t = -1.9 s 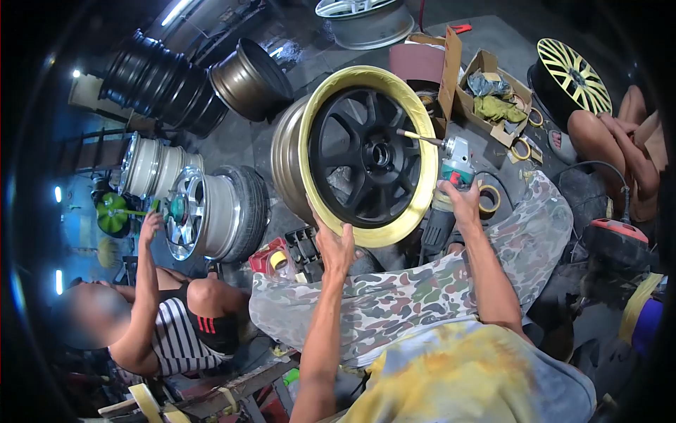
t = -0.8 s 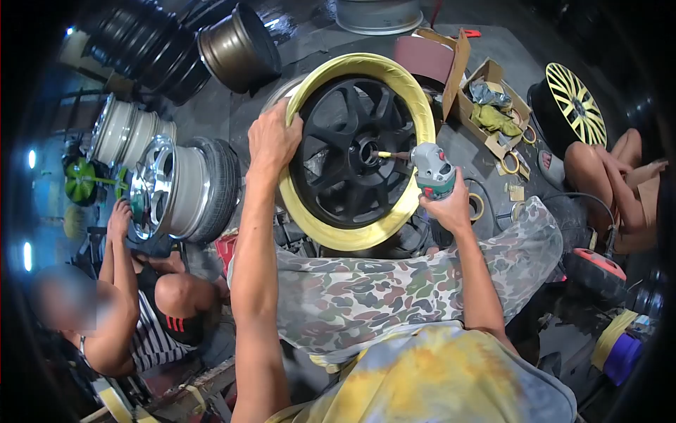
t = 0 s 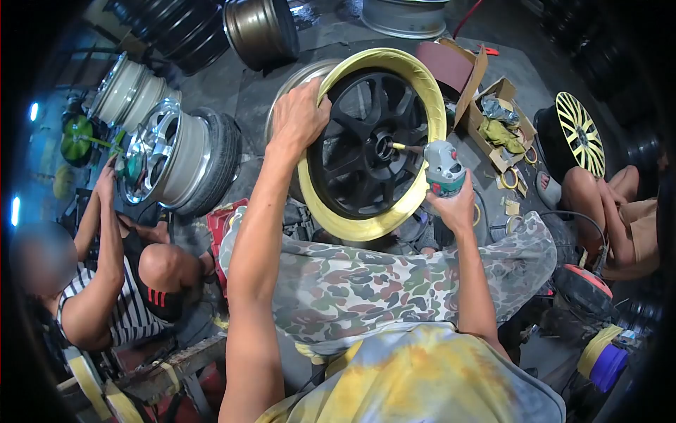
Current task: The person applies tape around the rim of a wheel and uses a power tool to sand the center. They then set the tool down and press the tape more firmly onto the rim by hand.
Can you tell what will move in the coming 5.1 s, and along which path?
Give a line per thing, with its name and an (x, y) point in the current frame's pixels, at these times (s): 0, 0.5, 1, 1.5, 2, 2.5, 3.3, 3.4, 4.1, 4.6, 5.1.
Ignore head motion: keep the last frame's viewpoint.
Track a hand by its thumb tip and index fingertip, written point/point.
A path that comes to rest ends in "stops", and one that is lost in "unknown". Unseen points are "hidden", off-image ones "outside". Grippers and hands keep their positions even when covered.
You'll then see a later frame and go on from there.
black wheel with yellow-taped rim: (369, 146) (368, 145) (367, 144) (367, 143) (370, 144) (368, 144) (372, 139) (369, 143) (377, 150) (393, 149) (390, 150)
teal and gray angle grinder with sanding bit: (445, 180) (445, 180) (443, 184) (436, 197) (440, 188) (438, 195) (468, 193) (472, 194) (458, 194) (446, 187) (445, 190)
left hand: (325, 93)/(319, 87) (325, 92)/(318, 85) (322, 95)/(314, 86) (324, 94)/(316, 85) (333, 93)/(323, 84) (331, 93)/(321, 82) (326, 190)/(296, 152) (327, 202)/(297, 168) (323, 119)/(327, 91) (352, 114)/(363, 85) (352, 117)/(359, 87)
right hand: (429, 189)/(453, 169) (429, 190)/(452, 170) (426, 191)/(450, 174) (421, 199)/(436, 187) (424, 194)/(448, 177) (423, 197)/(445, 182) (460, 187)/(473, 177) (464, 186)/(479, 177) (449, 196)/(466, 180) (435, 195)/(456, 177) (434, 196)/(453, 180)

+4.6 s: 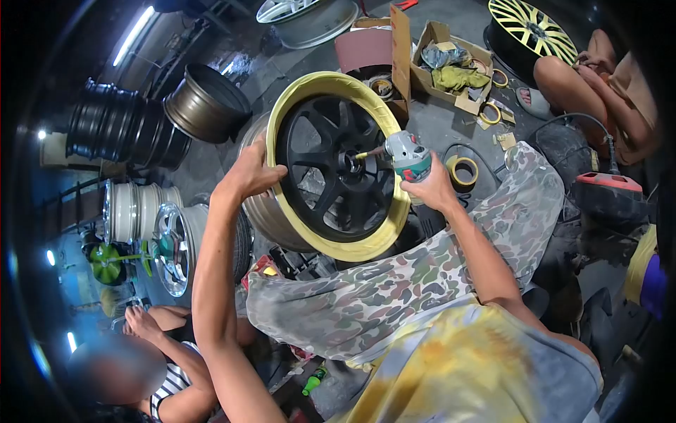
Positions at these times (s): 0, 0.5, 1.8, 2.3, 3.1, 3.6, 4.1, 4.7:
black wheel with yellow-taped rim: (334, 167) (333, 168) (333, 167) (326, 163) (320, 165) (329, 159) (337, 159) (338, 157)
teal and gray angle grinder with sanding bit: (412, 167) (415, 169) (407, 169) (417, 171) (454, 141) (527, 122) (516, 117) (506, 115)
left hand: (280, 162)/(280, 129) (281, 166)/(278, 134) (282, 168)/(276, 125) (254, 156)/(235, 147) (303, 221)/(318, 217) (326, 216)/(335, 216) (380, 208)/(393, 230) (478, 182)/(458, 142)
right hand: (403, 181)/(419, 151) (405, 181)/(420, 155) (397, 181)/(409, 155) (404, 174)/(415, 155) (465, 104)/(437, 121) (539, 89)/(514, 90) (530, 84)/(507, 87) (506, 97)/(491, 80)

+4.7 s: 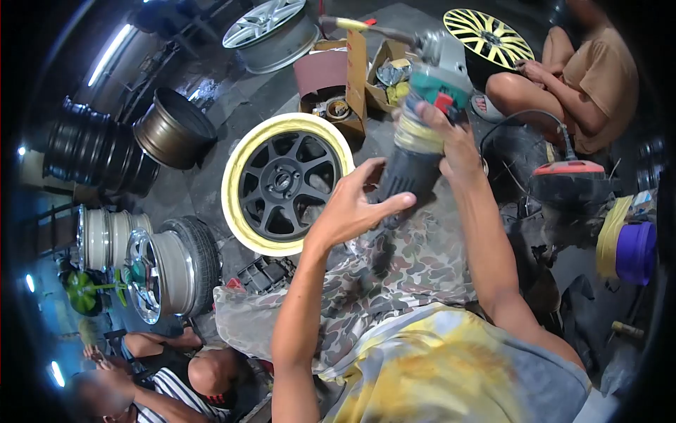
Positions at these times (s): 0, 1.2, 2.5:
teal and gray angle grinder with sanding bit: (425, 125) (424, 157) hidden
left hand: (403, 194)/(385, 158) (322, 247)/(303, 220) (355, 235)/(343, 216)
right hand: (420, 107)/(410, 93) (419, 163)/(423, 153) (439, 176)/(445, 161)

